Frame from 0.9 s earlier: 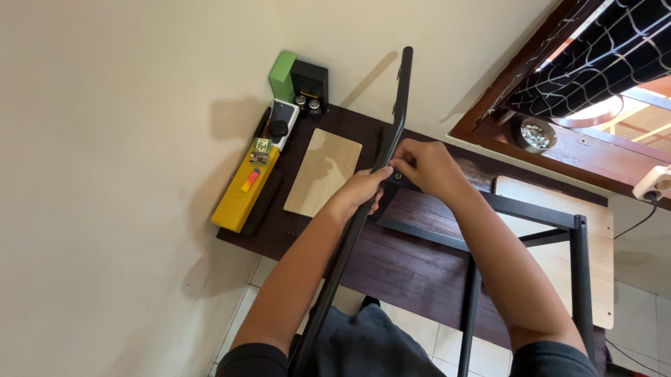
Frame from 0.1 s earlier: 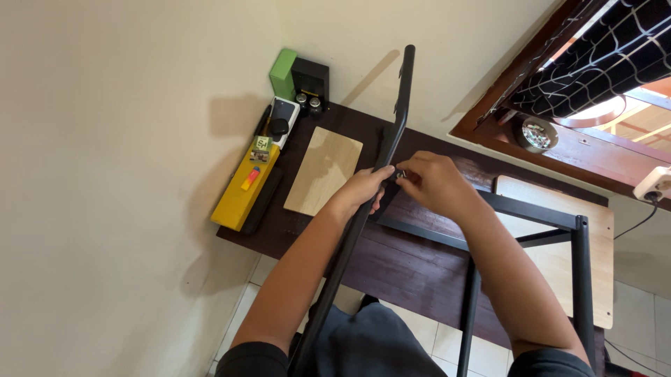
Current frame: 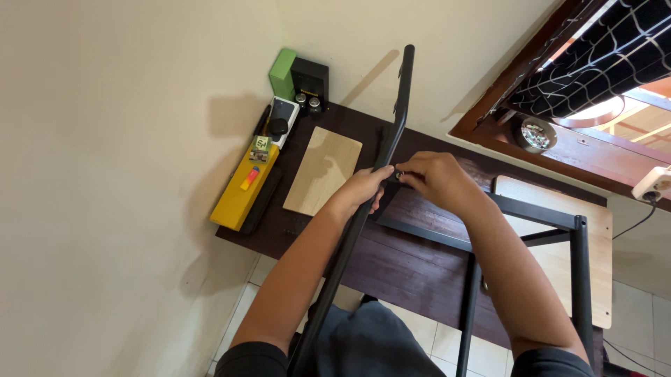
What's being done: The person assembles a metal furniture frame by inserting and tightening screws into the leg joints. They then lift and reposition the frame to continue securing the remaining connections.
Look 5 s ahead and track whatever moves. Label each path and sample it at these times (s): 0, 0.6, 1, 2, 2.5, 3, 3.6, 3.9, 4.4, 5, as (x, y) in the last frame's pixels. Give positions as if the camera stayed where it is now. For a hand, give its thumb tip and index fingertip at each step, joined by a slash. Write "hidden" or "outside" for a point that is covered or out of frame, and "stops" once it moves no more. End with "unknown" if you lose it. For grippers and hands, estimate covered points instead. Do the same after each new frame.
right hand: (401, 180)/(396, 167) (404, 173)/(409, 166) (401, 175)/(398, 166) (406, 168)/(409, 161) (399, 165)/(418, 167) (397, 174)/(403, 166) (395, 169)/(406, 169) (400, 156)/(413, 170) (403, 169)/(406, 168) (409, 174)/(405, 169)

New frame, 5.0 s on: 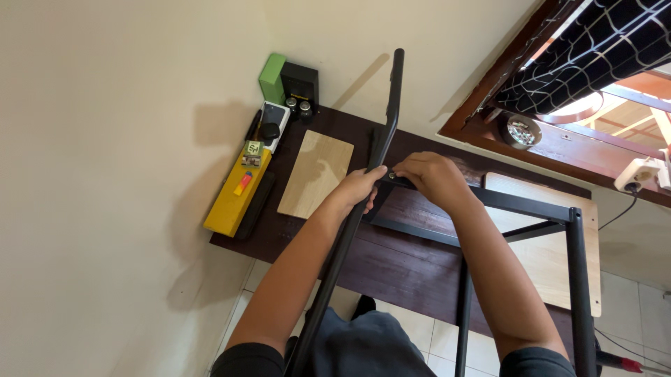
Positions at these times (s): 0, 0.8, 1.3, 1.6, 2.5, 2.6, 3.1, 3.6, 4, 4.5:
left hand: (384, 167)/(383, 183) (384, 166)/(385, 178) (384, 166)/(385, 180) (384, 165)/(383, 180) (378, 163)/(380, 184) (372, 159)/(377, 186) (362, 158)/(374, 187) (361, 151)/(372, 191) (373, 157)/(376, 190) (375, 159)/(381, 185)
right hand: (400, 174)/(397, 169) (403, 177)/(395, 173) (396, 174)/(399, 174) (411, 186)/(399, 173) (389, 192)/(392, 184) (384, 192)/(394, 183) (370, 172)/(389, 169) (372, 161)/(391, 167) (382, 148)/(393, 161) (397, 175)/(389, 164)

